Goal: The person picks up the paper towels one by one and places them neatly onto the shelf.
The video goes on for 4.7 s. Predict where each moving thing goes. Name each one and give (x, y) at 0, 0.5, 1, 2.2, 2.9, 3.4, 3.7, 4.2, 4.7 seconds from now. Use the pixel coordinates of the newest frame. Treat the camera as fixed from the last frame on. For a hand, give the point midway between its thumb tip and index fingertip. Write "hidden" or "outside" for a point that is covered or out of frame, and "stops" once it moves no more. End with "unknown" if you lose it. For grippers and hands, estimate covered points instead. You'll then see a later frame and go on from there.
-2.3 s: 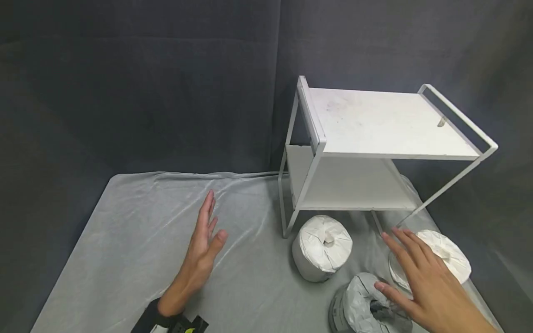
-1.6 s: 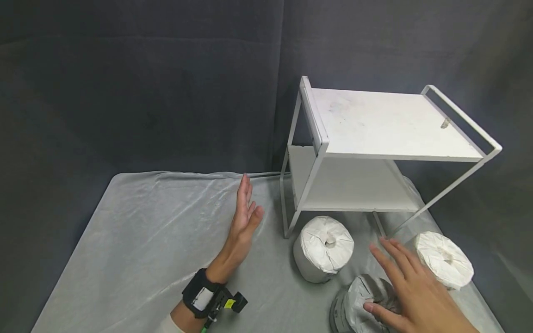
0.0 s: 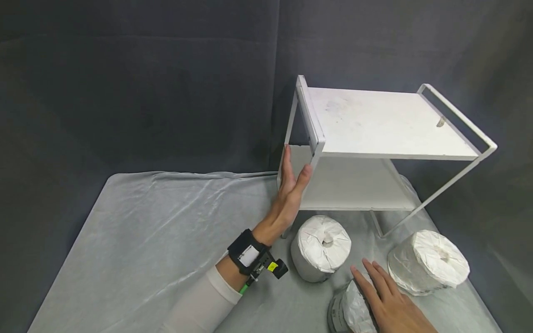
wrapped paper roll with black logo: (355, 311) (355, 311) (356, 310) (390, 277) (390, 236) (394, 224) (394, 219) (394, 214) (386, 206)
right hand: (347, 295) (345, 297) (344, 300) (374, 266) (380, 219) (386, 204) (386, 198) (386, 193) (378, 187)

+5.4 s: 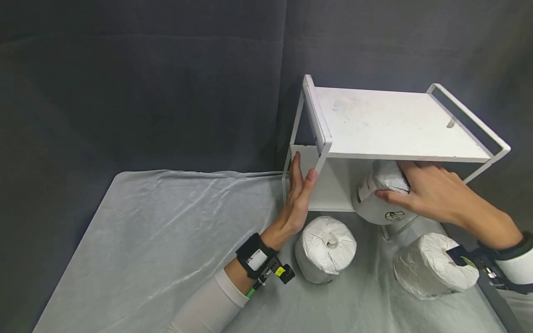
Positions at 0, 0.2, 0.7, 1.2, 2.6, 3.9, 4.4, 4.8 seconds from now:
wrapped paper roll with black logo: (386, 194) (383, 190) (382, 185) (380, 179) (379, 174) stops
right hand: (377, 174) (377, 171) (369, 161) (364, 157) (361, 157) (381, 170) (392, 182) (406, 195)

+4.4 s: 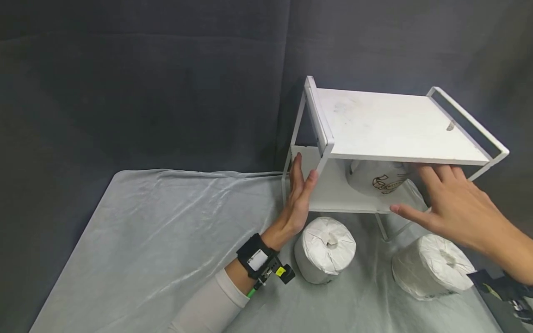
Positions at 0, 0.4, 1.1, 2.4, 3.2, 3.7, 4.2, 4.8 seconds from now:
right hand: (392, 183) (406, 197) (433, 218) (420, 236) (410, 248) (411, 251) (412, 251) (417, 248)

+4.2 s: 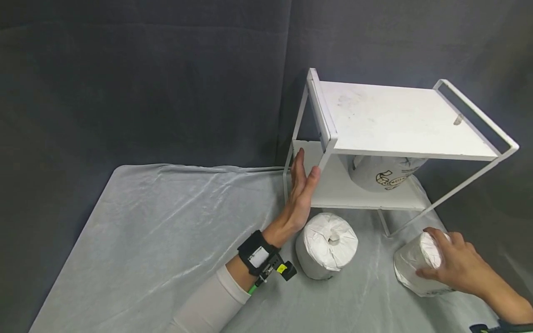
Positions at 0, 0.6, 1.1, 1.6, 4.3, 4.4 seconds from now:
white wrapped paper roll with printed side: (428, 265) (434, 264) (449, 257) (476, 255) hidden (492, 122)
right hand: (414, 247) (420, 245) (436, 237) (456, 234) unknown

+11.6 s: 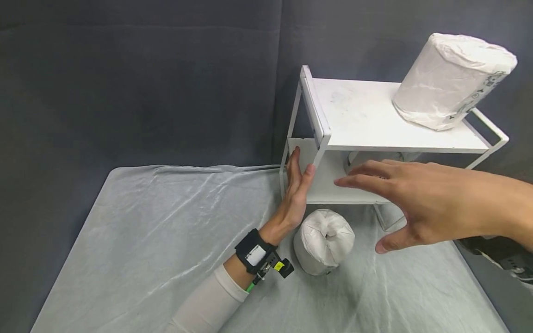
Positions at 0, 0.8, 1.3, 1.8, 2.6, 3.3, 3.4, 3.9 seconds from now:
right hand: (350, 212) (327, 243) (318, 245) (312, 245) stops

